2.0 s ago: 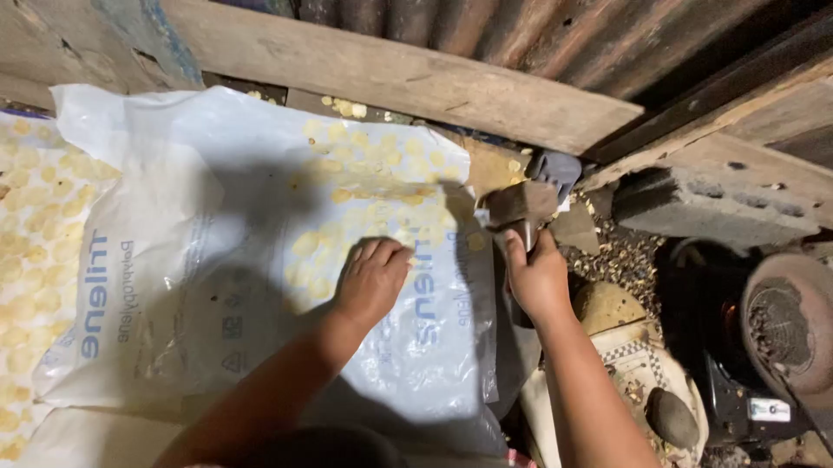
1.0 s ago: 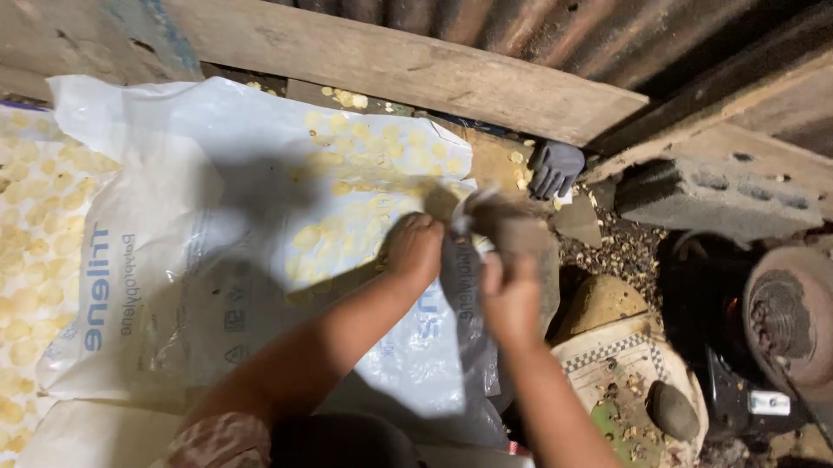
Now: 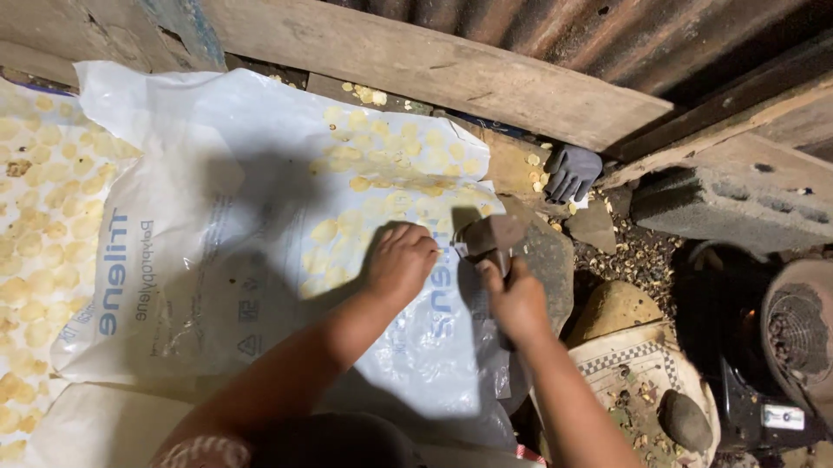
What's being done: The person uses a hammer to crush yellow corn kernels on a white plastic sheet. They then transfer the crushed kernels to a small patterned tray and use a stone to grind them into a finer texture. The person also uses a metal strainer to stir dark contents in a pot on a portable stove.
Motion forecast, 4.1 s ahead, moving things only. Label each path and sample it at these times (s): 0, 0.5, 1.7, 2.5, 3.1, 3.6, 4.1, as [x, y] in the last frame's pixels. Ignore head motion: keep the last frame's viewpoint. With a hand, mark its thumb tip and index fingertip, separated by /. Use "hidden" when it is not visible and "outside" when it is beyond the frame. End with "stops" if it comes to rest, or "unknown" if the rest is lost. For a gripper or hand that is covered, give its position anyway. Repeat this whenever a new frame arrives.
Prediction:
hammer with a wooden handle: [496, 251] [474, 257] [618, 276] [523, 264] [510, 267] [508, 261] [487, 285]
left hand: [436, 254]/[433, 252] [405, 249]/[414, 235] [485, 256]/[490, 244] [473, 257]/[464, 259] [410, 272]/[404, 255] [445, 280]/[445, 275] [406, 262]/[397, 233]
right hand: [476, 269]/[497, 278] [461, 275]/[483, 281] [579, 285]/[575, 307] [505, 279]/[521, 290] [494, 282]/[509, 297] [494, 275]/[505, 293] [471, 305]/[493, 310]

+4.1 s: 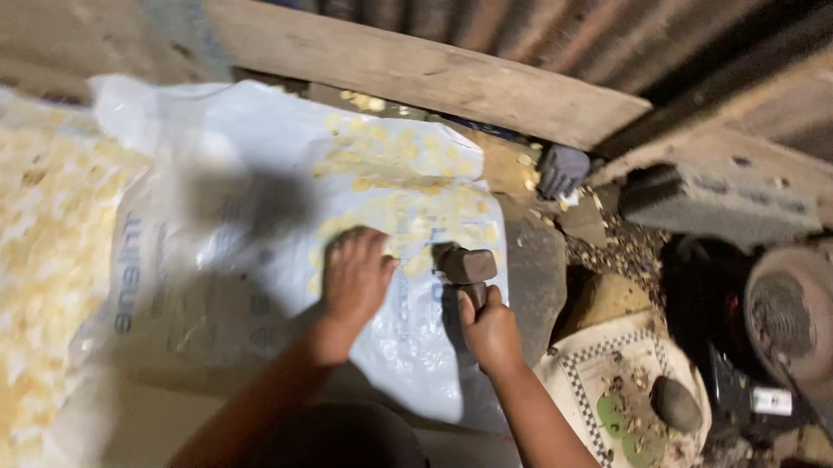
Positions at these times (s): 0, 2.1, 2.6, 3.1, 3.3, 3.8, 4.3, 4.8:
hammer with a wooden handle: [472, 278] [463, 342] stops
round gray grinding stone: [675, 404] [675, 404] [675, 404] [675, 404] [675, 404] [675, 404] [670, 435] [644, 433]
long-handled wire strainer: [782, 338] [788, 371] [767, 340] stops
handful of roasted kernels: hidden hidden hidden [758, 344] [804, 382] [754, 397] [704, 412] [653, 427]
right hand: [459, 299]/[481, 303] outside [749, 351]/[767, 363] [762, 335]/[762, 338] [793, 372]/[779, 369] [681, 447]/[700, 431] [677, 444]/[689, 419] [657, 447]/[667, 426]

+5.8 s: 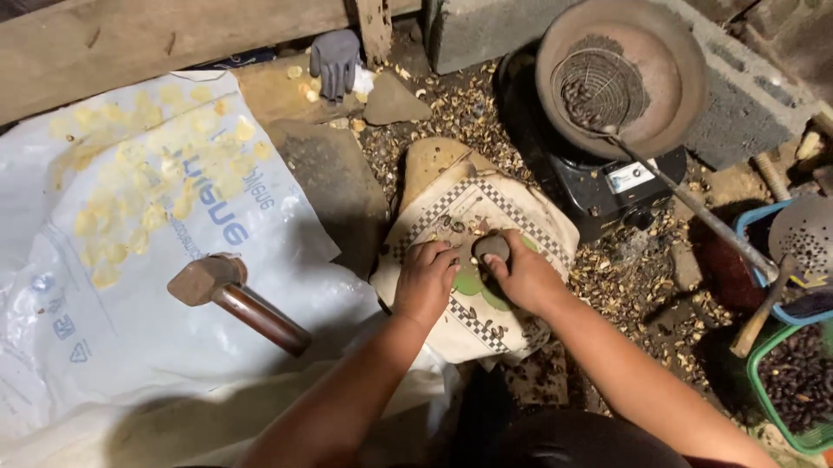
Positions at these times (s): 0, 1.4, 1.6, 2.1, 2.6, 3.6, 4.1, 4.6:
round gray grinding stone: [491, 250] [488, 265] [474, 254] [470, 250] [462, 260] [463, 244] [466, 261] [458, 244]
left hand: [459, 268]/[457, 255] [455, 268]/[452, 255] [452, 272]/[444, 246] [442, 267]/[444, 254] [447, 270]/[445, 247] [436, 275]/[436, 260] [440, 267]/[435, 256] [433, 262]/[426, 249]
right hand: [490, 265]/[499, 241] [489, 281]/[490, 254] [471, 277]/[473, 248] [469, 267]/[476, 241] [469, 278]/[465, 249] [463, 264]/[465, 233] [467, 279]/[471, 248] [458, 263]/[466, 238]

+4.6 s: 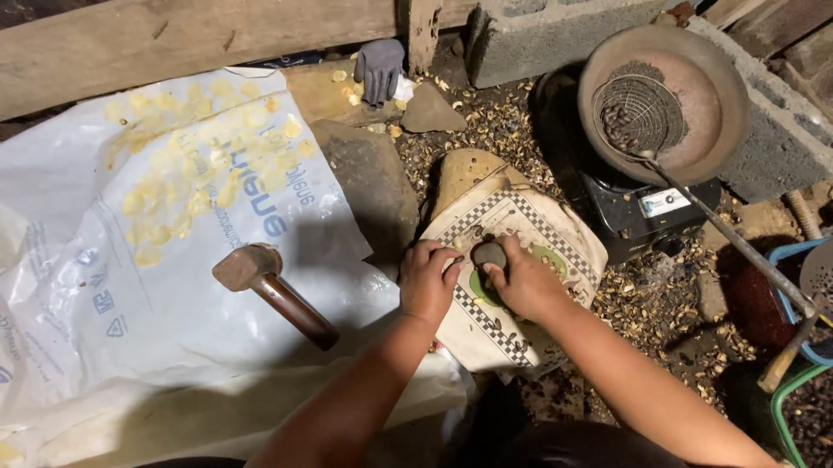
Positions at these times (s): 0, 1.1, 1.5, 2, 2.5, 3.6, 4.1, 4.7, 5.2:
round gray grinding stone: [489, 255] [519, 268] [523, 268] [526, 260] [539, 260] [530, 273] [521, 267] [548, 263] [548, 263]
handful of roasted kernels: [484, 285] [484, 285] [484, 285] [484, 285] [484, 285] [484, 285] [484, 285] [484, 285] [509, 292]
left hand: [463, 270]/[458, 257] [420, 164]/[410, 170] [429, 175]/[414, 183] [421, 158]/[411, 160] [491, 267]/[491, 248] [503, 308]/[488, 245] [492, 310]/[487, 249] [467, 283]/[479, 268] [495, 306]/[508, 292]
right hand: [490, 273]/[499, 249] [520, 273]/[535, 246] [523, 272]/[538, 244] [527, 266]/[542, 240] [540, 272]/[551, 248] [522, 283]/[540, 260] [520, 284]/[530, 264] [485, 294]/[486, 292] [532, 304]/[534, 297]

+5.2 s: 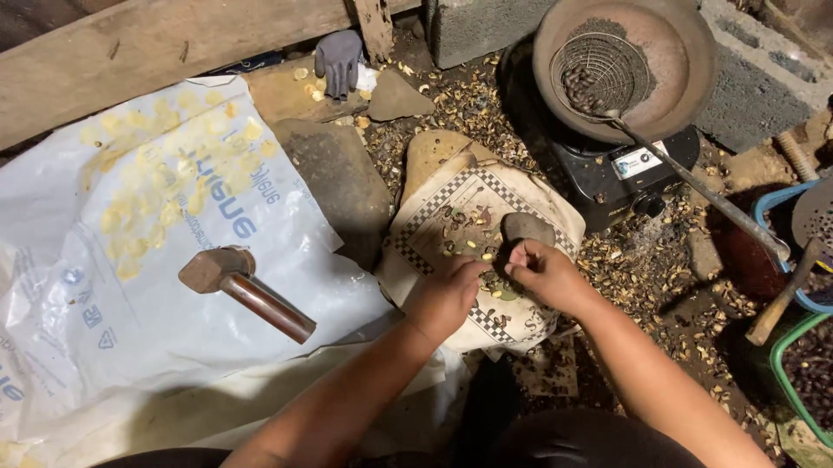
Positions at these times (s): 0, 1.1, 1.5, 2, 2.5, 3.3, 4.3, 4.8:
hammer with a wooden handle: [241, 286] [241, 286] [241, 286] [241, 286] [241, 286] [267, 254] [206, 213] [218, 235]
handful of roasted kernels: [487, 266] [458, 256] [437, 266] [466, 268] [375, 216] [188, 231] [192, 248] hidden
left hand: [473, 282]/[484, 267] [450, 253]/[451, 246] [437, 246]/[444, 253] [475, 272]/[478, 262] [382, 199]/[403, 198] [198, 229]/[196, 222] [203, 247]/[192, 244] [177, 259]/[171, 253]
right hand: [513, 275]/[515, 268] [474, 256]/[480, 247] [486, 283]/[485, 274] [503, 306]/[503, 297] [503, 212]/[502, 189] [263, 266]/[286, 251] [201, 228]/[239, 217] [214, 249]/[245, 236]

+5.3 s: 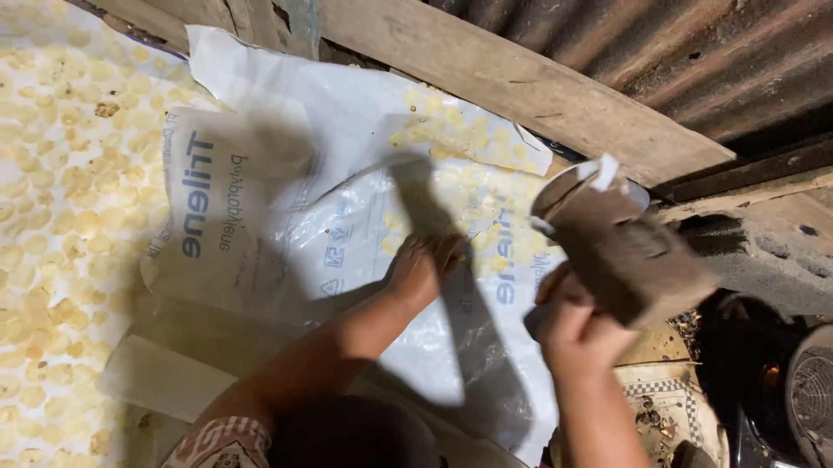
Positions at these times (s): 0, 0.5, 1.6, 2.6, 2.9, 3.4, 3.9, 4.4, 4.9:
hammer with a wooden handle: [612, 260] [497, 265] [476, 261] [483, 242] [434, 270] [454, 234] [411, 257] [418, 251] [497, 306]
white Trilene plastic sheet: [429, 286] [429, 286] [429, 286] [429, 286] [429, 286] [429, 286] [429, 286] [429, 286] [455, 262]
left hand: [453, 258]/[453, 242] [436, 263]/[441, 247] [418, 268]/[422, 246] [404, 273]/[399, 260] [382, 264]/[383, 254] [390, 260]/[383, 252] [361, 263]/[361, 239] [367, 274]/[370, 245] [318, 220]/[306, 192]
right hand: [564, 278]/[548, 289] [486, 276]/[500, 286] [466, 272]/[485, 277] [469, 264]/[481, 275] [425, 284]/[450, 280] [446, 252]/[457, 254] [408, 275]/[434, 270] [413, 272]/[434, 271] [482, 324]/[499, 311]

